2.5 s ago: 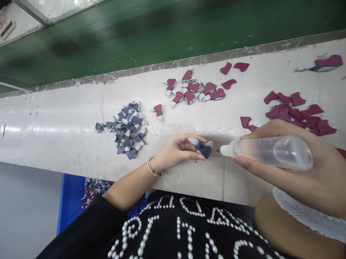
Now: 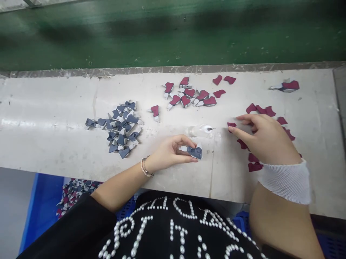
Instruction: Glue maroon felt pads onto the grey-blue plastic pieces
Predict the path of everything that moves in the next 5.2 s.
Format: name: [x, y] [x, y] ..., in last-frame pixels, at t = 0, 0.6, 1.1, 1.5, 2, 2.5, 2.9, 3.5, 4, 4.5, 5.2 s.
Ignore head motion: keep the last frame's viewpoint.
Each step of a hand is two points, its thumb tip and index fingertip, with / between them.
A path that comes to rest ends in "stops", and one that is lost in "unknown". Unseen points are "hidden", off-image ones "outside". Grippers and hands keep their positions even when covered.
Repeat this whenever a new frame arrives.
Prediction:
grey-blue plastic piece: [194, 152] [194, 150] [192, 148] [193, 147] [193, 146] [195, 147] [195, 147] [194, 148] [195, 147] [198, 154] [198, 159]
maroon felt pad: [231, 126] [234, 138] [212, 156] [201, 154] [199, 153] [196, 149] [196, 149] [195, 150] [196, 150] [200, 155] [206, 162]
left hand: [198, 163]/[194, 149] [198, 160]/[194, 147] [197, 158]/[192, 145] [197, 156]/[195, 146] [196, 154]/[195, 144] [196, 156]/[197, 145] [197, 157]/[197, 146] [197, 158]/[196, 147] [197, 159]/[194, 148] [199, 163]/[198, 157] [201, 171]/[192, 169]
right hand: [230, 128]/[236, 119] [223, 136]/[235, 140] [214, 156]/[213, 156] [200, 157]/[201, 154] [203, 152]/[200, 154] [199, 149]/[204, 153] [199, 149]/[204, 149] [197, 142]/[201, 154] [200, 150]/[194, 148] [205, 157]/[195, 156] [193, 164]/[200, 165]

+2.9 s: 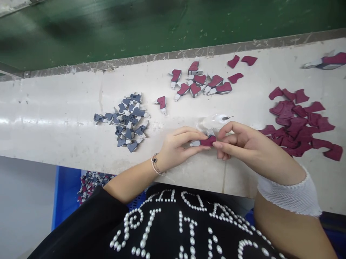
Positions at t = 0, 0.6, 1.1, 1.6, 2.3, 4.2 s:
grey-blue plastic piece: [207, 140] [206, 141] [207, 140] [211, 147] [210, 152] [165, 88]
maroon felt pad: [208, 142] [207, 143] [208, 143] [213, 148] [220, 156] [165, 87]
left hand: [210, 150]/[209, 139] [209, 151]/[208, 140] [209, 153]/[206, 141] [212, 158]/[211, 151] [214, 166]/[204, 164] [143, 104]/[149, 97]
right hand: [213, 142]/[218, 142] [209, 134]/[214, 147] [213, 143]/[206, 141] [219, 151]/[207, 150] [206, 158]/[213, 160] [236, 144]/[237, 122]

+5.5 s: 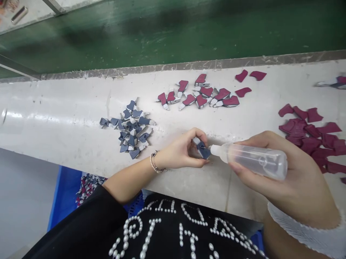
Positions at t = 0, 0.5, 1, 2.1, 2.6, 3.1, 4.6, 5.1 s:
clear glue bottle: [252, 159] [247, 156] [249, 154] [253, 164] [259, 166] hidden [244, 150] [244, 150]
left hand: [210, 165]/[205, 144] [211, 164]/[205, 145] [211, 163]/[206, 145] [208, 163]/[208, 144] [205, 163]/[209, 147] [203, 164]/[211, 149] [206, 167]/[202, 144] [211, 167]/[207, 147]
right hand: [228, 159]/[240, 157] [224, 155]/[237, 155] [225, 155]/[237, 154] [229, 163]/[243, 167] [236, 168]/[251, 170] unknown

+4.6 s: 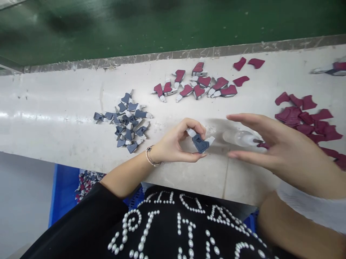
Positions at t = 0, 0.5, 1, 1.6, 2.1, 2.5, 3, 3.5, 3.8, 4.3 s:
grey-blue plastic piece: [200, 142] [206, 153] [230, 185] [220, 170] [212, 167] [212, 167] [215, 170] [218, 173] [216, 171] [214, 170]
maroon felt pad: hidden [265, 147] [279, 188] [237, 183] [218, 182] [215, 171] [217, 172] [220, 177] [217, 174] [215, 172]
left hand: [204, 157]/[199, 134] [209, 157]/[205, 137] [214, 175]/[216, 155] [213, 170]/[209, 153] [212, 166]/[208, 156] [210, 168]/[209, 157] [214, 175]/[213, 163] [213, 178]/[214, 166] [212, 176]/[212, 165] [209, 174]/[207, 166]
right hand: [231, 150]/[230, 121] [255, 146]/[262, 145] [254, 177]/[271, 183] [229, 176]/[224, 174] [217, 172]/[213, 173] [217, 167]/[222, 167] [217, 169]/[227, 167] [218, 160]/[214, 166] [211, 167]/[206, 158] [213, 167]/[205, 161]

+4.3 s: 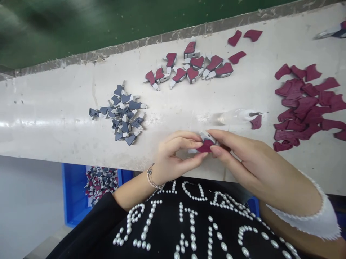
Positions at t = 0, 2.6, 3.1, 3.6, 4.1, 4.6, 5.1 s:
clear glue bottle: [238, 116] [238, 116] [232, 121] hidden hidden [272, 98] [270, 92]
grey-blue plastic piece: [205, 144] [167, 79] stops
maroon felt pad: [205, 146] [167, 77] stops
grey-blue plastic piece: hidden hidden hidden [191, 111] [203, 116] [206, 119] [206, 118]
left hand: [207, 156]/[203, 147] [187, 67]/[186, 94] [144, 113]/[145, 105] [182, 105]/[187, 98] [200, 119]/[207, 109] [204, 122]/[210, 113] [205, 120]/[210, 112]

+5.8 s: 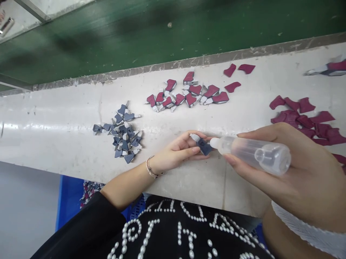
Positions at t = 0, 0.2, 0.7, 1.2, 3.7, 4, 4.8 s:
clear glue bottle: [252, 153] [247, 156] [248, 161] [251, 160] [220, 127] stops
grey-blue plastic piece: [203, 145] [201, 144] [201, 142] [201, 141] [203, 153] [203, 150] [204, 146]
maroon felt pad: [253, 152] [253, 152] [253, 152] [253, 152] [253, 152] [253, 152] [227, 165]
left hand: [201, 149]/[207, 139] [200, 148]/[207, 138] [199, 145]/[206, 135] [199, 144]/[204, 134] [198, 156]/[210, 144] [200, 157]/[203, 145] [204, 157]/[199, 145]
right hand: [226, 154]/[242, 148] [222, 159]/[235, 151] [221, 161]/[234, 155] [223, 161]/[243, 159] [215, 133]/[219, 116] unknown

